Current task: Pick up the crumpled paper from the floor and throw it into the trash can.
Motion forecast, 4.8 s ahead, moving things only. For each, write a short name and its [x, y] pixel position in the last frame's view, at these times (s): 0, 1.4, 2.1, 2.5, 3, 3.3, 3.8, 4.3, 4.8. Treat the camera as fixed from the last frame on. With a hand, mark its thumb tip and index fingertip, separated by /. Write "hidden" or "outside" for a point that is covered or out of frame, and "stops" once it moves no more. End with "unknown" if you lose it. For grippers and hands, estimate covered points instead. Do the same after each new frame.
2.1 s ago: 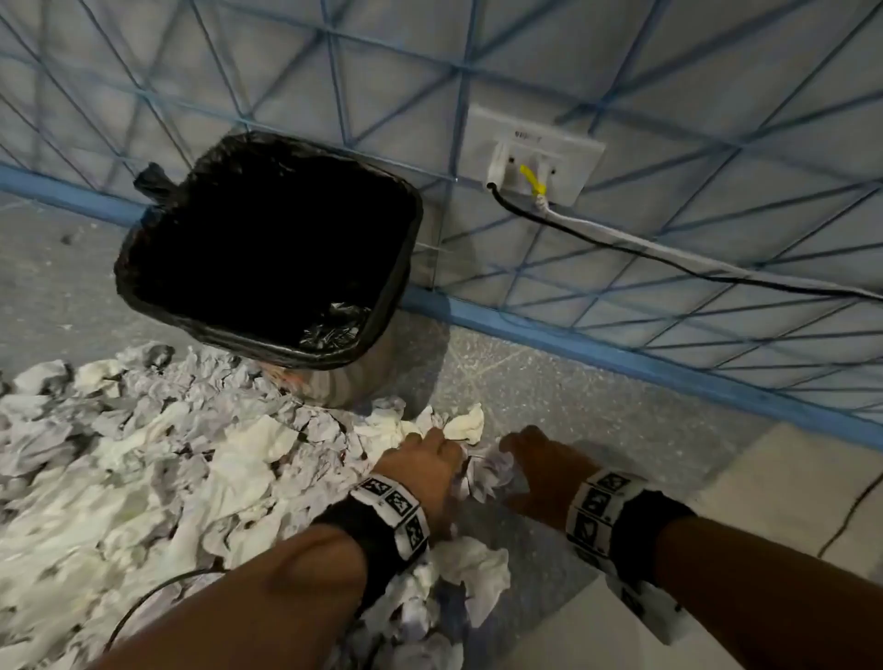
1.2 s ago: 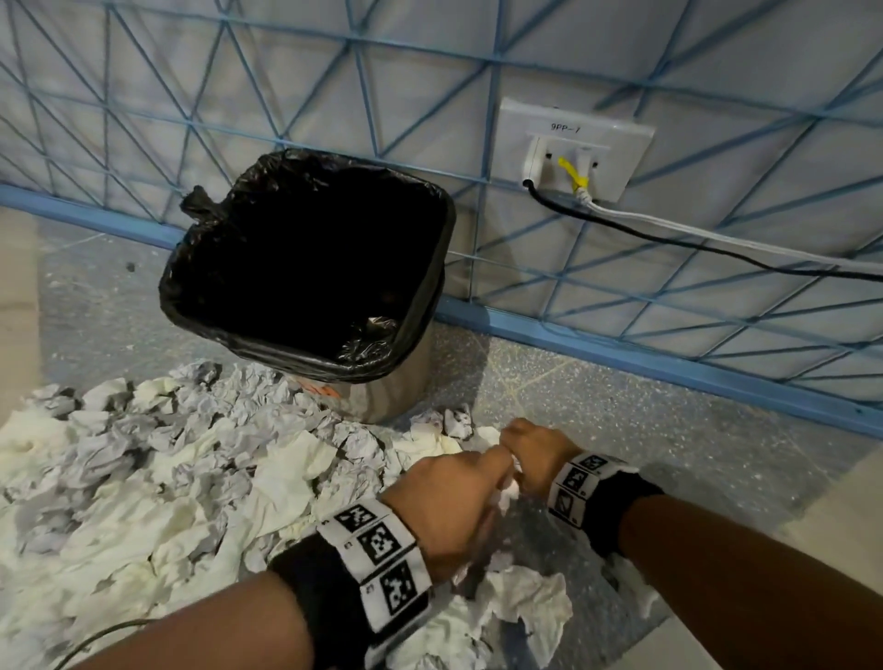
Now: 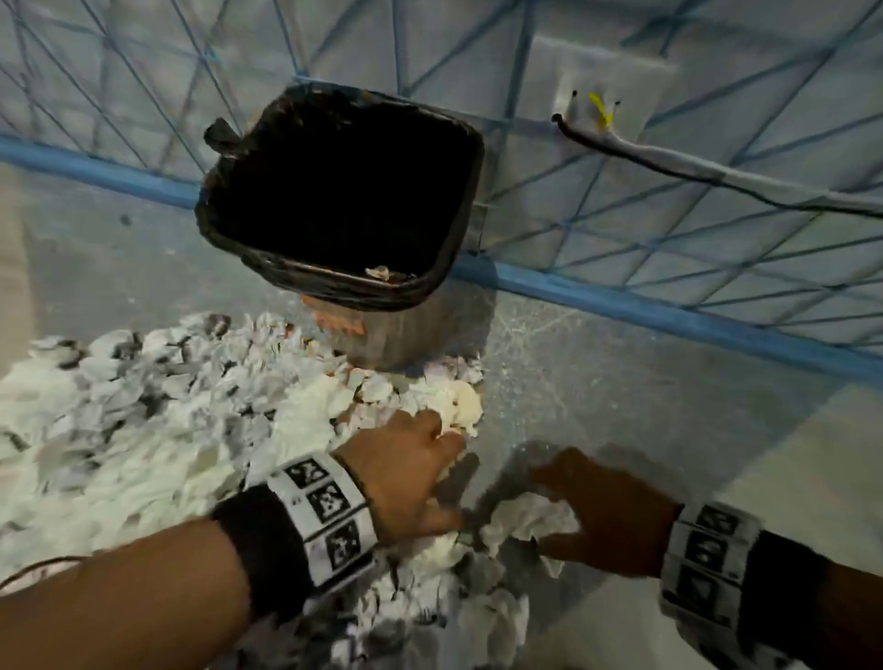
crumpled white paper: [530, 522] [390, 260] [390, 260] [390, 260] [390, 260] [390, 260] [390, 260] hidden hidden
crumpled cream paper: [451, 405] [451, 405] [450, 417] [449, 423] [456, 414] [461, 408] [260, 94] hidden hidden
crumpled white paper scraps: hidden hidden [468, 404] [494, 430] [469, 402] [518, 417] [365, 120] hidden hidden
crumpled white paper: hidden hidden hidden hidden hidden hidden [344, 438] [391, 448] [393, 457]
crumpled lilac paper ball: hidden hidden hidden [466, 333] [466, 333] [466, 333] [466, 333] [464, 407] [462, 481]
left hand: [463, 516]/[458, 448] [277, 47]/[259, 15] [459, 403]/[453, 368] [426, 414]/[427, 394] [466, 454]/[467, 413] [459, 461]/[470, 427] [296, 102]/[269, 18] [383, 466]/[385, 415] [382, 465]/[392, 428]
right hand: [528, 550]/[516, 471] [433, 106]/[427, 81] [463, 422]/[462, 379] [495, 427]/[496, 417] [475, 403]/[457, 383] [522, 433]/[503, 426] [362, 117]/outside [429, 439]/[431, 368] [448, 496]/[451, 483]

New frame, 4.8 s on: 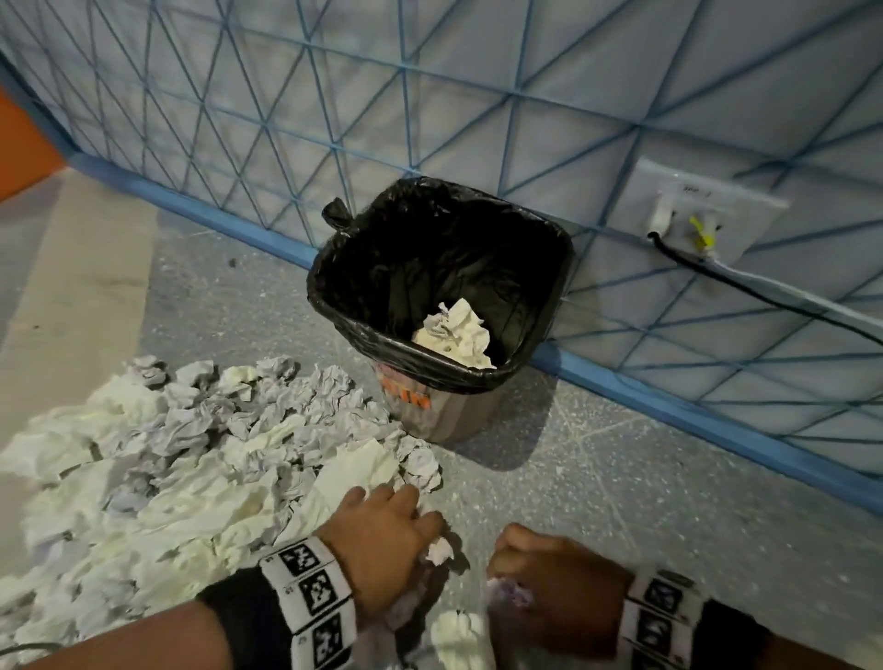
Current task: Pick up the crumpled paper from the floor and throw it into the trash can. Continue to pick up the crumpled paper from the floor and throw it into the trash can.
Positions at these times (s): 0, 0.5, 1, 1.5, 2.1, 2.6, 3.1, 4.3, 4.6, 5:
crumpled white paper: [439, 551] [398, 164] hidden hidden hidden hidden hidden hidden hidden hidden
crumpled lilac paper ball: [508, 595] [487, 207] hidden hidden hidden hidden hidden hidden hidden hidden
crumpled cream paper: [461, 641] [461, 641] [461, 641] [455, 650] [523, 179] [462, 327] [462, 327] hidden hidden hidden
crumpled white paper: hidden hidden hidden outside [412, 221] hidden hidden hidden hidden hidden
crumpled white paper: hidden hidden hidden hidden hidden outside outside [459, 317] stops
left hand: [424, 556]/[438, 514] [455, 222]/[442, 106] outside/[400, 572] [376, 640]/[394, 612] [428, 243]/[452, 180] [364, 257]/[379, 226] outside/[422, 616] [361, 275]/[354, 233] [256, 575]/[266, 509] outside
right hand: [490, 610]/[493, 592] [475, 205]/[521, 132] outside/[476, 641] outside [474, 266]/[494, 228] [475, 311]/[476, 289] outside [481, 264]/[482, 214] [363, 585]/[357, 552] outside

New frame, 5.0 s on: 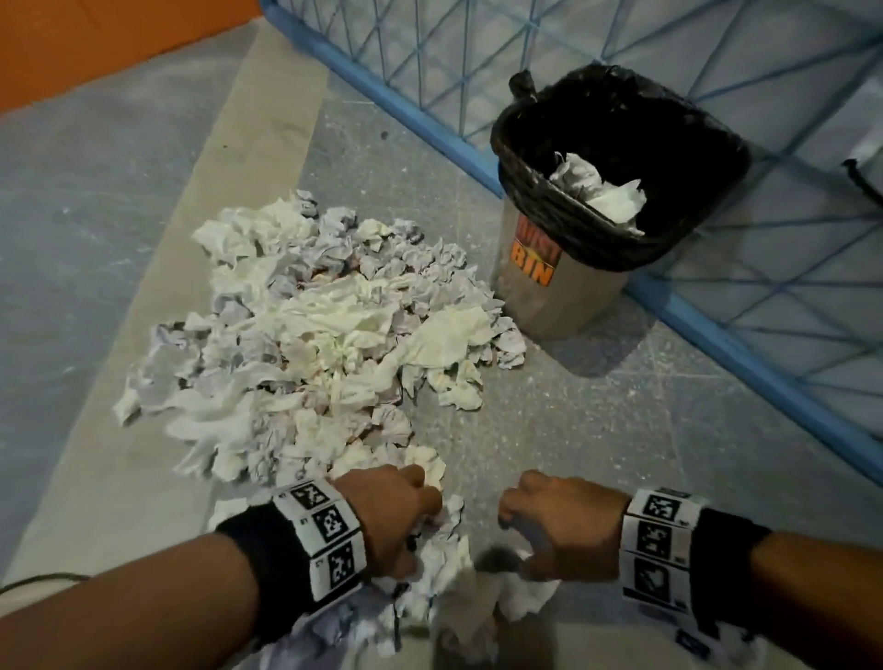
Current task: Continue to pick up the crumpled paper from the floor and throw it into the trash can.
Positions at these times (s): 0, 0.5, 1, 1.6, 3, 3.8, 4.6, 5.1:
crumpled cream paper: [476, 594] [476, 594] [457, 603] [659, 222] hidden hidden hidden hidden
crumpled white paper: hidden hidden hidden hidden [406, 526] [616, 87] hidden hidden
crumpled white paper: hidden hidden hidden hidden [440, 539] [696, 86] hidden hidden
left hand: [414, 567]/[435, 507] [415, 585]/[425, 551] [426, 537]/[432, 514] [649, 182]/[635, 169] [396, 529]/[405, 501] [630, 102]/[630, 63] [377, 596]/[420, 507] [379, 637]/[438, 558]
right hand: [516, 573]/[504, 521] [516, 612]/[515, 599] [496, 597]/[491, 585] [733, 218]/[702, 213] [437, 555]/[441, 533] [659, 117]/[696, 85] outside/[454, 563] [454, 662]/[439, 585]

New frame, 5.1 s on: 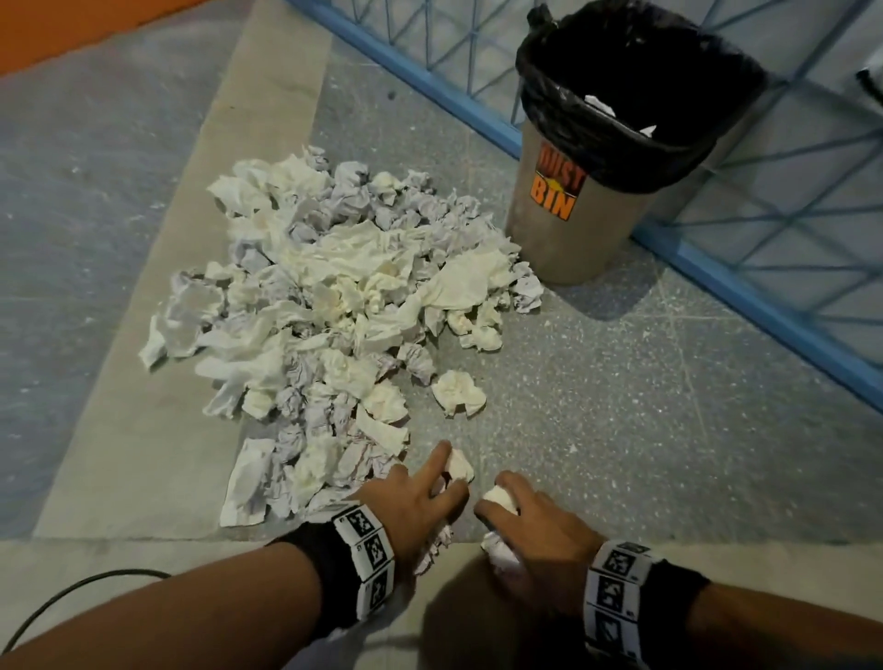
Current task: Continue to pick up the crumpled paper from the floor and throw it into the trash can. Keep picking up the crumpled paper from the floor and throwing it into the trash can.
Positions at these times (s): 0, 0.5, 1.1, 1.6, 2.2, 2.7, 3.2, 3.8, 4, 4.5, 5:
crumpled cream paper: [457, 470] [490, 443] outside hidden hidden hidden hidden hidden hidden hidden hidden
crumpled white paper: [498, 525] [552, 494] [707, 28] hidden hidden hidden hidden hidden hidden hidden hidden
crumpled cream paper ball: [458, 392] [458, 392] [458, 392] [458, 392] [443, 392] [534, 397] outside [646, 128] [646, 128] hidden hidden
crumpled white paper: hidden hidden hidden hidden [398, 394] [504, 233] outside hidden hidden hidden hidden
crumpled white paper: hidden hidden hidden hidden hidden hidden hidden hidden hidden [377, 398] [411, 396]
left hand: [416, 554]/[469, 480] [481, 478]/[490, 457] [688, 6]/outside [439, 352]/[440, 312] [392, 438]/[409, 401] [419, 413]/[423, 398] outside [509, 192]/[504, 178] [344, 343]/[343, 316] [326, 384]/[337, 366] [301, 329]/[296, 332]
right hand: [490, 572]/[471, 506] [543, 501]/[546, 497] [695, 28]/outside [529, 469]/[498, 402] [448, 437]/[433, 391] [525, 411]/[535, 401] outside [549, 263]/[542, 248] [465, 370]/[457, 341] [378, 406]/[388, 372] [418, 376]/[407, 379]

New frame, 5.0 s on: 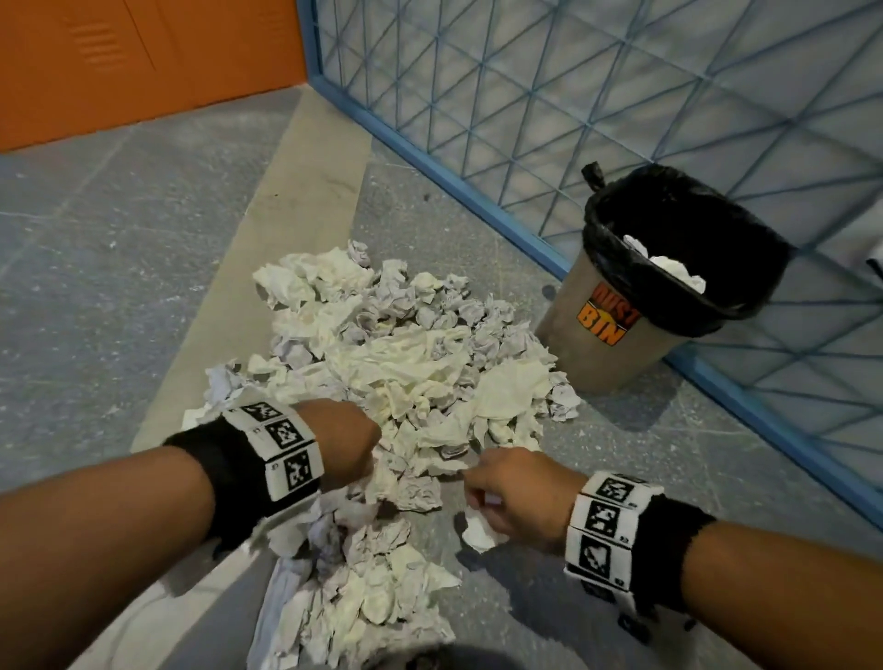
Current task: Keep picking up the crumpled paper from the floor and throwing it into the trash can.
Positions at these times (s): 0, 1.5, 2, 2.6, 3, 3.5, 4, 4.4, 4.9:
large crumpled cream paper sheet: [509, 388] [509, 388] [502, 396] [681, 146] [667, 237] stops
small crumpled paper ball: hidden [545, 504] [518, 487] [749, 192] hidden hidden hidden hidden hidden
crumpled white paper: hidden hidden hidden hidden hidden hidden [362, 522] [390, 481] [715, 148]
crumpled lilac paper: hidden hidden hidden hidden hidden hidden [433, 592] [509, 509] [597, 410]
left hand: [369, 449]/[358, 447] [431, 504]/[453, 431] [444, 484]/[442, 471] [733, 189]/[720, 175] [703, 229]/[695, 210] [361, 566]/[374, 518] [360, 558]/[366, 537] [401, 456]/[410, 442] [734, 195]/[712, 147]
right hand: [489, 506]/[476, 508] [548, 522]/[526, 444] [533, 490]/[523, 474] [734, 206]/[739, 186] [744, 261]/[744, 231] [473, 590]/[450, 526] [450, 593]/[427, 581] [513, 521]/[492, 504] [723, 248]/[736, 197]

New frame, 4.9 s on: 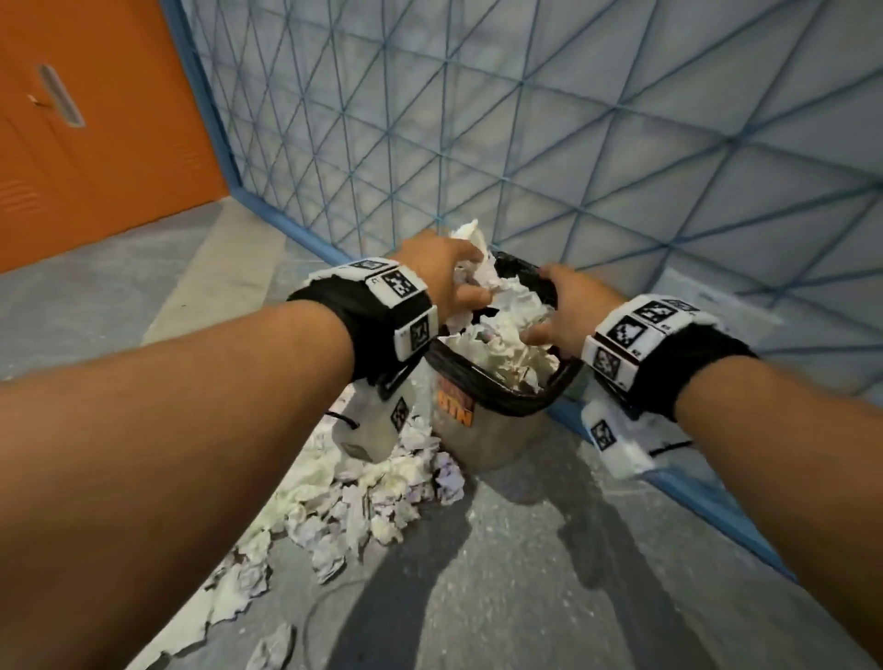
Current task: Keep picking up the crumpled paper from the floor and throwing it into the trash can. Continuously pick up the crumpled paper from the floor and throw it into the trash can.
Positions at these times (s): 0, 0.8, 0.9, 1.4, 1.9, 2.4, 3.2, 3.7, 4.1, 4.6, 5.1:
crumpled lilac paper: [439, 504] [551, 344] [551, 344] [551, 344] [551, 344] hidden hidden hidden hidden hidden hidden
crumpled cream paper: hidden outside outside outside outside [461, 268] hidden hidden hidden hidden hidden
crumpled white paper: [272, 648] [272, 648] [272, 648] [292, 651] [300, 594] [566, 264] hidden hidden hidden hidden hidden
crumpled cream paper: hidden hidden hidden hidden hidden hidden hidden outside outside [483, 250] hidden
crumpled white paper ball: hidden hidden hidden outside outside outside outside outside outside [540, 268] hidden
left hand: [492, 296]/[479, 251] outside/[219, 667] outside outside outside [454, 273]/[455, 259] outside outside outside [477, 260]/[466, 249] [377, 489]/[380, 451]
right hand: [522, 334]/[534, 283] outside/[303, 646] outside outside [293, 650]/[280, 639] [535, 291]/[533, 260] outside/[291, 658] outside outside [520, 294]/[538, 256] [440, 510]/[440, 462]

